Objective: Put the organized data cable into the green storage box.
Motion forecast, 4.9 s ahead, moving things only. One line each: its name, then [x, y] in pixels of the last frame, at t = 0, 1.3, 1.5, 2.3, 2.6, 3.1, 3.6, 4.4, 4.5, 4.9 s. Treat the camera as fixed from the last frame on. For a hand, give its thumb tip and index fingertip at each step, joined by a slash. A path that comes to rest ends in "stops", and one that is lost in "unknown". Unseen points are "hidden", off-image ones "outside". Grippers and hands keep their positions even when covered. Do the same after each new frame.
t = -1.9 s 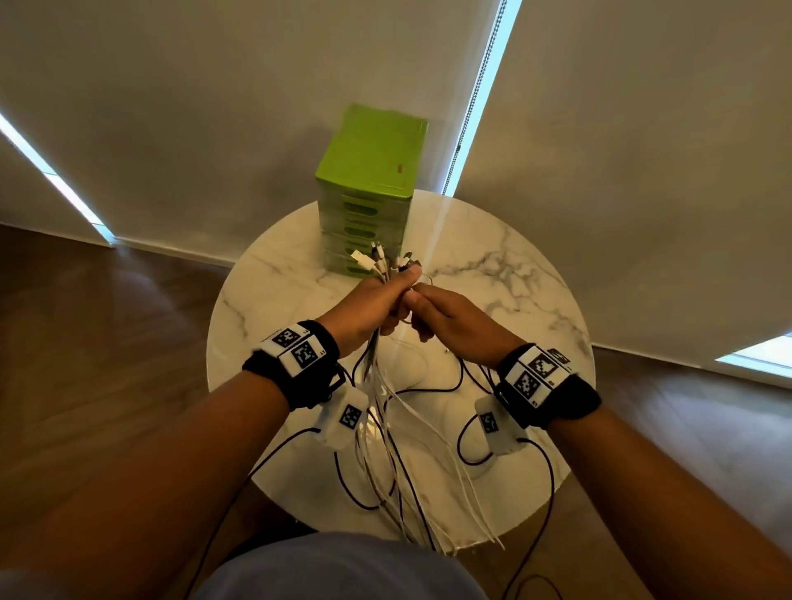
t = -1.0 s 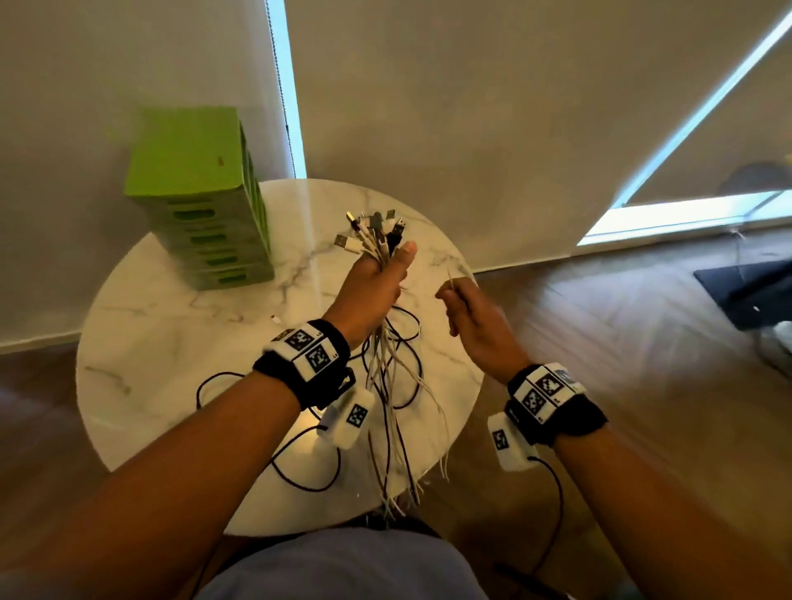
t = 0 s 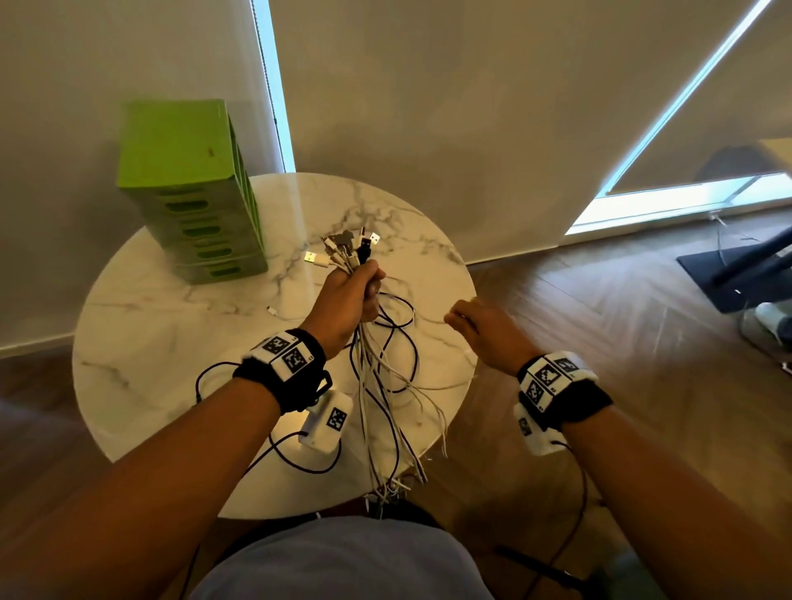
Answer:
bundle of white and black data cables: [363, 324] [369, 322] [379, 321] [417, 326] [425, 326] [289, 331] [29, 415] outside outside outside
left hand: [371, 264]/[382, 282] [377, 260]/[385, 280] [388, 261]/[395, 283] [433, 289]/[436, 283] [462, 386]/[460, 383] [334, 378]/[300, 393] [32, 435]/[23, 444] outside [42, 507]/outside outside
right hand: [444, 317]/[450, 326] [478, 360]/[483, 360] [461, 348]/[466, 307] [405, 314]/[403, 315] [400, 289]/[404, 288] [245, 267]/[265, 275] outside outside outside outside

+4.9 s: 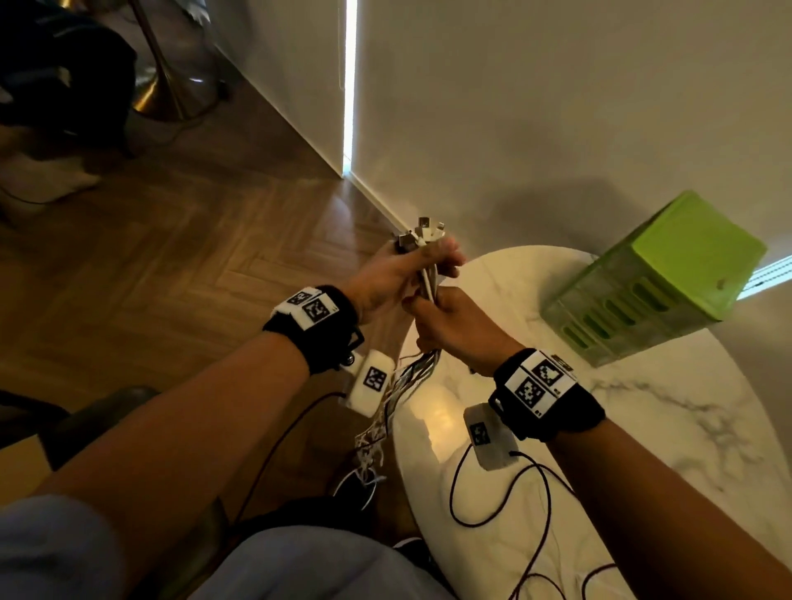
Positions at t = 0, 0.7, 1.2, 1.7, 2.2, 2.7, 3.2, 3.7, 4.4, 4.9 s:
bundle of white and black data cables: [429, 334] [478, 359] [503, 339] [553, 391] [587, 418] [617, 399] [607, 401] [588, 407] [607, 423] [602, 344]
thin white data cable: outside outside outside outside outside outside [736, 501] outside outside outside
left hand: [454, 246]/[457, 256] [448, 407]/[451, 394] [466, 390]/[464, 356] [605, 350]/[621, 357] [711, 381]/[663, 411] [712, 363]/[681, 378] [673, 364]/[650, 376] [647, 373]/[625, 381] [673, 367]/[652, 397] [670, 250]/[659, 285]
right hand: [411, 300]/[420, 320] [491, 313]/[517, 329] [513, 291]/[548, 299] [525, 387]/[546, 375] [538, 401]/[558, 419] [566, 467]/[582, 439] [620, 481]/[623, 483] [642, 415]/[630, 423] [649, 426]/[619, 455] [597, 485]/[584, 522]

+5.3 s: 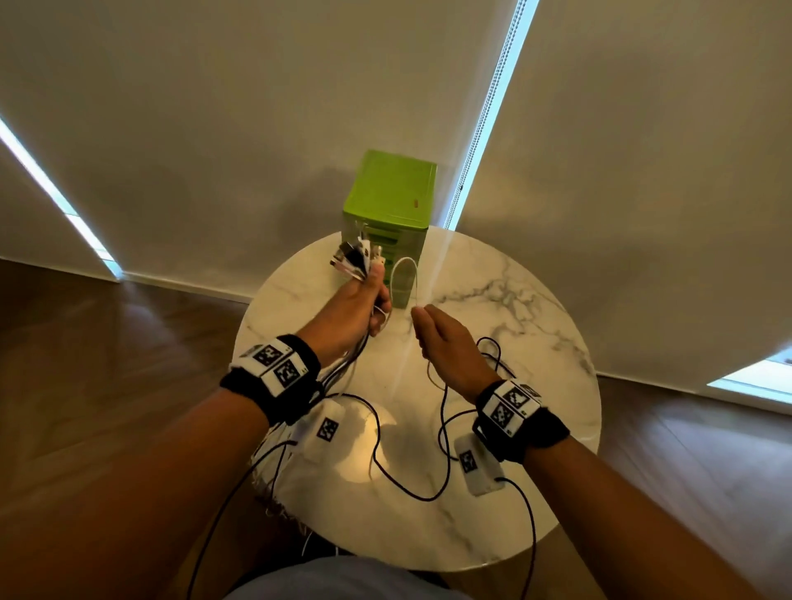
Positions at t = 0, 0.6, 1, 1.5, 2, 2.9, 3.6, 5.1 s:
bundle of white and black data cables: [360, 334] [331, 307] [339, 322] [348, 330] [292, 303] [78, 370] [87, 375] [156, 373]
thin white data cable: [415, 291] [390, 345] [414, 309] [399, 325] [392, 365] [182, 341] [122, 374] hidden
left hand: [377, 259]/[388, 298] [328, 220]/[340, 250] [372, 247]/[367, 284] [377, 276]/[372, 288] [318, 240]/[311, 257] [76, 278]/[77, 321] [71, 296]/[96, 330] [153, 287]/[147, 294]
right hand: [417, 311]/[419, 339] [407, 372]/[421, 407] [424, 314]/[435, 347] [399, 334]/[404, 360] [428, 373]/[426, 359] [192, 359]/[186, 360] [133, 373]/[131, 379] [126, 352]/[118, 369]

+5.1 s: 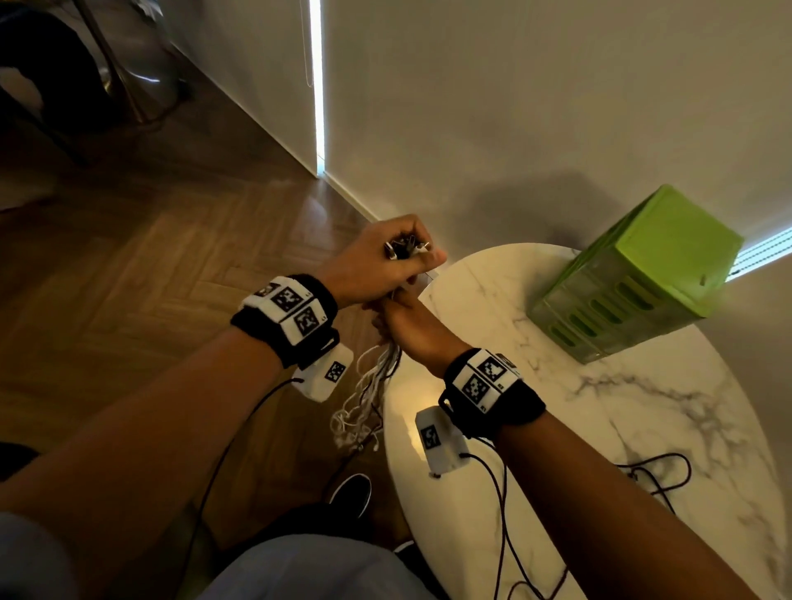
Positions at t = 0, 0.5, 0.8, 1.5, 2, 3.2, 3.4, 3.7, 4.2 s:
bundle of white and black data cables: [392, 328] [416, 325] [409, 297] [446, 320] [483, 345] [405, 307] [439, 323] [539, 370] [623, 452]
thin white data cable: hidden hidden hidden [403, 301] [431, 325] hidden hidden hidden hidden
long black data cable: [563, 544] [563, 544] [563, 544] [563, 544] [563, 544] [563, 544] [563, 544] [563, 544] [594, 518]
left hand: [438, 253]/[423, 253] [428, 322]/[431, 261] [389, 310]/[385, 299] [404, 357]/[411, 338] [414, 334]/[409, 330] [451, 243]/[433, 273] [494, 264]/[472, 292] [613, 334]/[592, 347] [696, 438]/[674, 441]
right hand: [375, 293]/[363, 303] [413, 286]/[411, 303] [426, 284]/[420, 299] [452, 276]/[468, 273] [494, 318]/[512, 307] [376, 328]/[383, 323] [404, 369]/[410, 320] [505, 432]/[508, 416] [674, 521]/[673, 531]

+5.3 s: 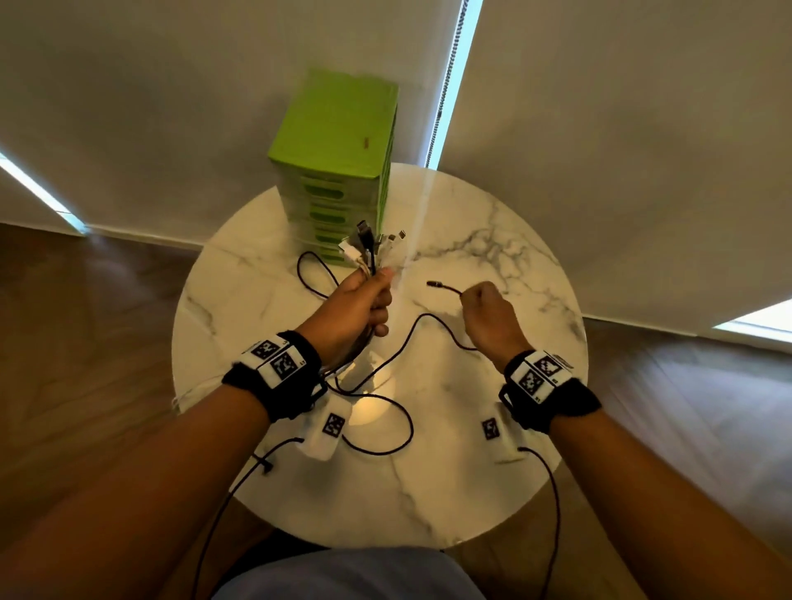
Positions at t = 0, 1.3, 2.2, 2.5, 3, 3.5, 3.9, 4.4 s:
bundle of white and black data cables: [359, 332] [257, 278] [280, 291] [245, 274] [293, 313] [244, 278] [267, 299] [276, 290]
long black data cable: [402, 346] [281, 369] [284, 380] [299, 371] [318, 411] [290, 389] [370, 369] [325, 397]
left hand: [389, 269]/[379, 286] [245, 179]/[265, 218] [286, 214]/[299, 227] [249, 185]/[247, 206] [313, 234]/[338, 259] [222, 178]/[239, 192] [297, 225]/[310, 247] [302, 225]/[315, 225]
right hand: [465, 292]/[465, 303] [382, 360]/[396, 394] [336, 315]/[353, 359] [365, 341]/[383, 375] [324, 220]/[320, 256] [313, 315]/[331, 354] [360, 257]/[373, 292] [305, 274]/[309, 296]

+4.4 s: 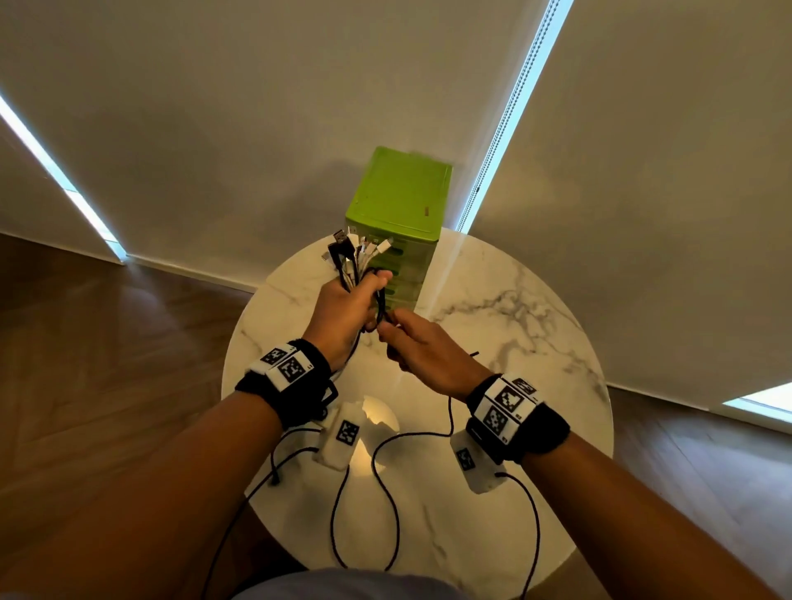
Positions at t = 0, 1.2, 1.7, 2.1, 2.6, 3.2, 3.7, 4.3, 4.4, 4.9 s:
bundle of white and black data cables: [350, 332] [356, 341] [308, 299] [371, 347] [360, 337] [343, 325] [532, 411] [580, 503] [582, 497] [565, 464]
long black data cable: [427, 427] [417, 393] [411, 379] [422, 378] [405, 353] [459, 316] [618, 419] [641, 505] [651, 498] [605, 489]
left hand: [380, 278]/[389, 278] [385, 276]/[390, 294] [315, 226]/[316, 239] [402, 294]/[406, 318] [382, 283]/[387, 306] [348, 257]/[346, 270] [568, 360]/[567, 356] [649, 463]/[648, 466] [654, 453]/[650, 462] [623, 396]/[624, 420]
right hand: [383, 320]/[383, 339] [384, 306]/[379, 321] [410, 379]/[429, 416] [420, 307]/[413, 328] [395, 340]/[399, 362] [499, 383]/[492, 399] [584, 450]/[572, 472] [598, 520]/[649, 484] [639, 501]/[649, 489] [581, 509]/[597, 466]

